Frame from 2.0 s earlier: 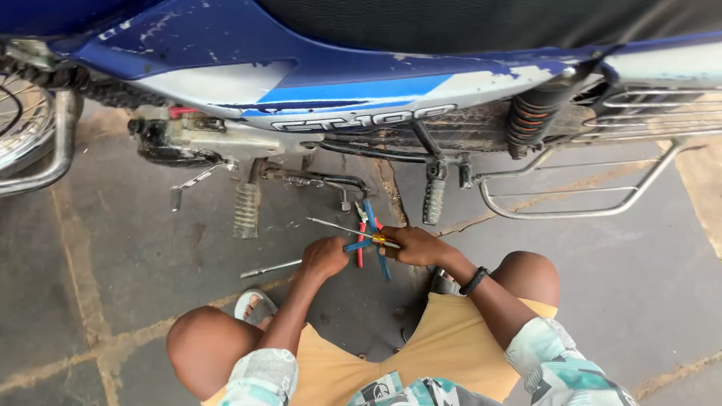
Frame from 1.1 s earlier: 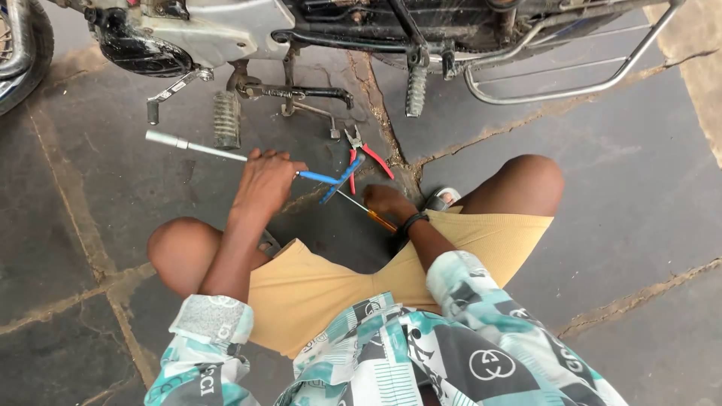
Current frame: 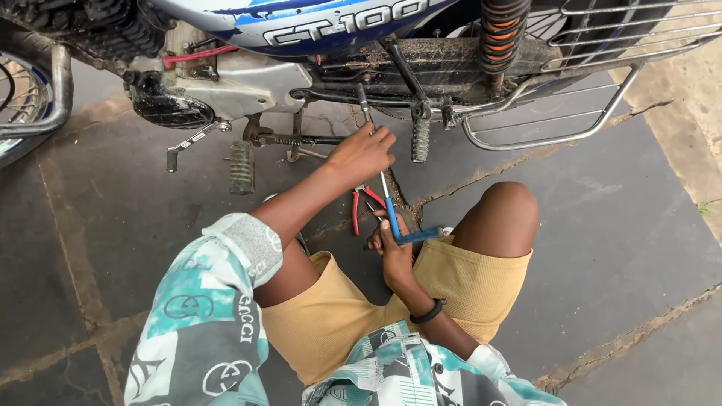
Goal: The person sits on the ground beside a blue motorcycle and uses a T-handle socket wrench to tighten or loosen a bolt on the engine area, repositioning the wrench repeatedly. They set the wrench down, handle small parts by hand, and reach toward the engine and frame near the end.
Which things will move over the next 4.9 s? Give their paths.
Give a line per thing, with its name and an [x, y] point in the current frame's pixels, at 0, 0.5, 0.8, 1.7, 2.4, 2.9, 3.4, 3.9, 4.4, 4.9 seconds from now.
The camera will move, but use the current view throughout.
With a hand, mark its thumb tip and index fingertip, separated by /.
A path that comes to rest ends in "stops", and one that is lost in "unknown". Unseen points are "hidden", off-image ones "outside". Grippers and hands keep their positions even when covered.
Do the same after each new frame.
blue T-handle socket wrench: [378, 167] [382, 164] [384, 160] [382, 163] [382, 161] [385, 155] [387, 154] [384, 145] [392, 146] [398, 140]
left hand: [375, 161]/[378, 161] [374, 160]/[374, 160] [377, 160]/[377, 158] [355, 140]/[359, 122] [284, 252]/[286, 260] [286, 262]/[290, 261] [302, 292]/[301, 287] [316, 268]/[306, 265] [316, 268]/[292, 253] [311, 267]/[292, 256]
right hand: [383, 219]/[374, 216] [387, 217]/[377, 215] [387, 216]/[379, 214] [378, 217]/[369, 215] [377, 217]/[368, 213] [380, 213]/[370, 208] [385, 214]/[378, 204] [390, 192]/[378, 192] [399, 192]/[385, 192] [404, 189]/[388, 187]

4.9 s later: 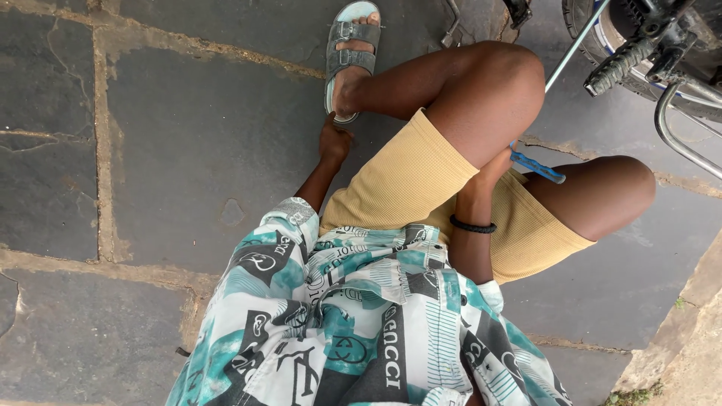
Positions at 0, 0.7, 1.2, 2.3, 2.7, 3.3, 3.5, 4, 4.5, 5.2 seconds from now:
blue T-handle socket wrench: [560, 70] [560, 68] [554, 68] [528, 59] [545, 67] [534, 71] [532, 67] [526, 73] [532, 56] [517, 50]
left hand: [344, 136]/[331, 111] [358, 137]/[337, 110] [368, 124]/[346, 110] [566, 190]/[610, 149] [568, 198]/[525, 195] [545, 200]/[508, 198] [546, 198]/[509, 196] [549, 205]/[517, 202] [521, 138]/[480, 156] [482, 114]/[486, 107]
right hand: [513, 130]/[496, 115] [511, 130]/[497, 114] [510, 128]/[492, 112] [496, 146]/[494, 117] [469, 125]/[453, 125] [460, 118]/[436, 143] [451, 123]/[431, 146] [442, 126]/[425, 147] [432, 142]/[435, 152] [448, 132]/[433, 123]

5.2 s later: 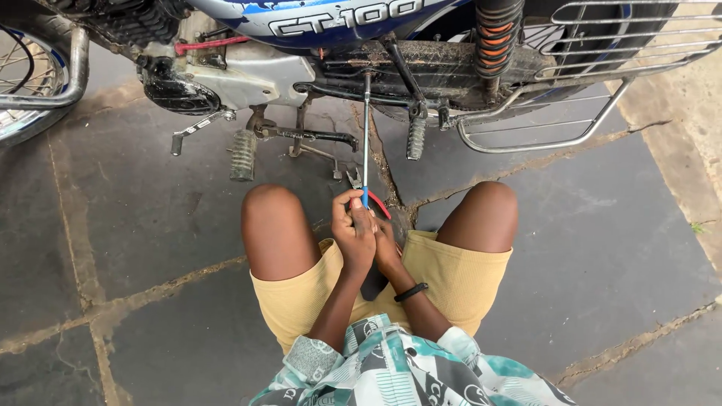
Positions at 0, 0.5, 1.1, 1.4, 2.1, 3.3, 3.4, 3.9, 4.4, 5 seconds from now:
blue T-handle socket wrench: [367, 151] [376, 148] [371, 145] [379, 149] [389, 152] [387, 155] [383, 154] [376, 158] [371, 162] [376, 157]
left hand: [361, 203]/[362, 197] [389, 209]/[394, 191] [377, 223]/[379, 216] [369, 227]/[363, 225] [374, 233]/[368, 228] [394, 223]/[389, 212] [404, 228]/[396, 221] [389, 217]/[374, 202] [394, 222]/[366, 193] [371, 218]/[380, 218]
right hand: [371, 219]/[359, 219] [369, 224]/[376, 206] [360, 228]/[361, 214] [358, 235]/[348, 218] [381, 236]/[384, 231] [400, 227]/[415, 224] [399, 227]/[409, 225] [388, 244]/[389, 211] [360, 235]/[362, 219] [363, 229]/[364, 223]

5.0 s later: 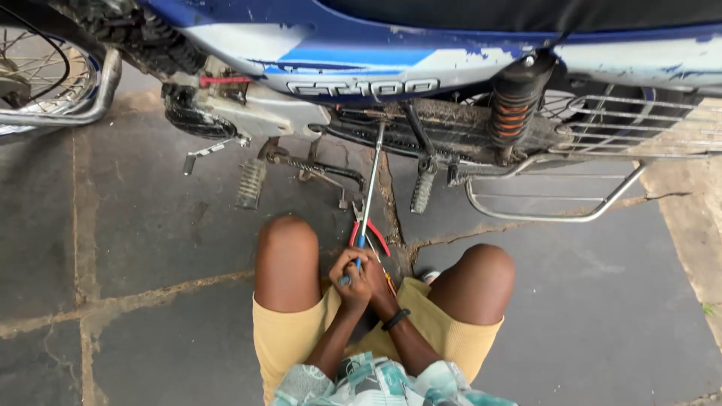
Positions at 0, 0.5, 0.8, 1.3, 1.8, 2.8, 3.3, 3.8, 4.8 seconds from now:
blue T-handle socket wrench: [370, 194] [373, 196] [363, 201] [368, 200] [369, 197] [371, 234] [353, 226] [372, 197] [387, 253]
left hand: [354, 261]/[364, 262] [362, 263]/[362, 273] [340, 258]/[337, 247] [337, 245]/[352, 252] [363, 232]/[358, 238] [351, 213]/[361, 207] [357, 208]/[360, 211] [367, 199]/[372, 186] [360, 232]/[368, 198]
right hand: [351, 262]/[354, 255] [357, 273]/[364, 270] [345, 267]/[350, 254] [348, 274]/[358, 272] [348, 275]/[354, 274] [375, 292]/[377, 288] [355, 295]/[369, 263] [372, 256]/[368, 248] [404, 292]/[401, 289]

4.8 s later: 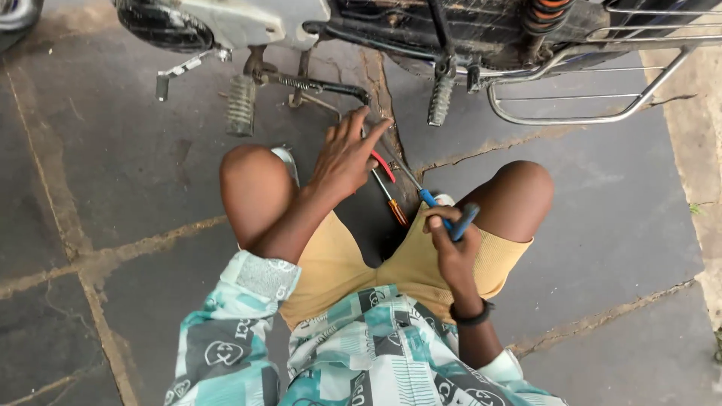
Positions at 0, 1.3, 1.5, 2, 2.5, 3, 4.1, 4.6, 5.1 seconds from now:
blue T-handle socket wrench: [411, 178] [454, 101] [455, 118] [457, 96] [456, 81] [454, 78] [473, 103] [445, 159] [404, 114]
left hand: [376, 158]/[384, 118] [365, 208]/[357, 184] [356, 207]/[348, 186] [358, 206]/[355, 184] [360, 209]/[357, 189] [361, 206]/[360, 186] [362, 189]/[361, 172] [351, 152]/[369, 169] [277, 140]/[305, 169]
right hand: [432, 218]/[427, 215] [470, 115]/[482, 112] [480, 120]/[494, 115] [489, 99]/[498, 92] [483, 90]/[493, 86] [480, 95]/[491, 94] [502, 104]/[510, 101] [478, 158]/[481, 152] [445, 106]/[447, 85]

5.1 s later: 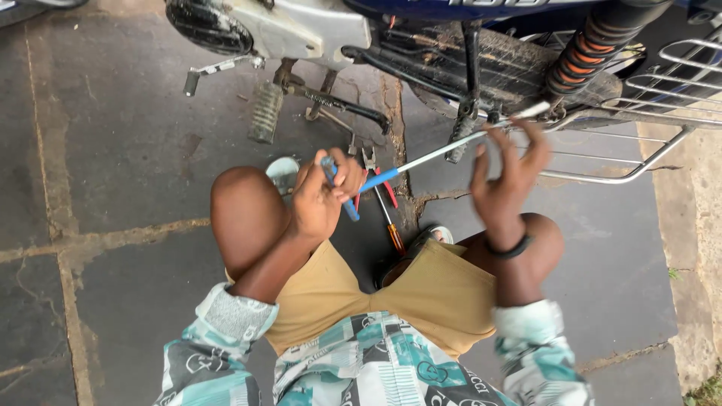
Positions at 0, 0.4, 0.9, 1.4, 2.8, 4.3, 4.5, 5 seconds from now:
blue T-handle socket wrench: [442, 150] [352, 179] [407, 158] [414, 148] [417, 147] [423, 145] [414, 142] [423, 144]
left hand: [318, 154]/[336, 185] [386, 206]/[393, 218] [451, 237]/[425, 251] [443, 230]/[414, 241] [447, 213]/[429, 230] [430, 173]/[425, 169] [393, 177]/[383, 180] [418, 225]/[393, 223]
right hand: [476, 148]/[483, 131] [359, 250]/[387, 215] [406, 236]/[395, 240] [390, 222]/[385, 230] [367, 200]/[369, 226] [377, 216]/[376, 205] [402, 230]/[408, 223] [418, 233]/[416, 217]

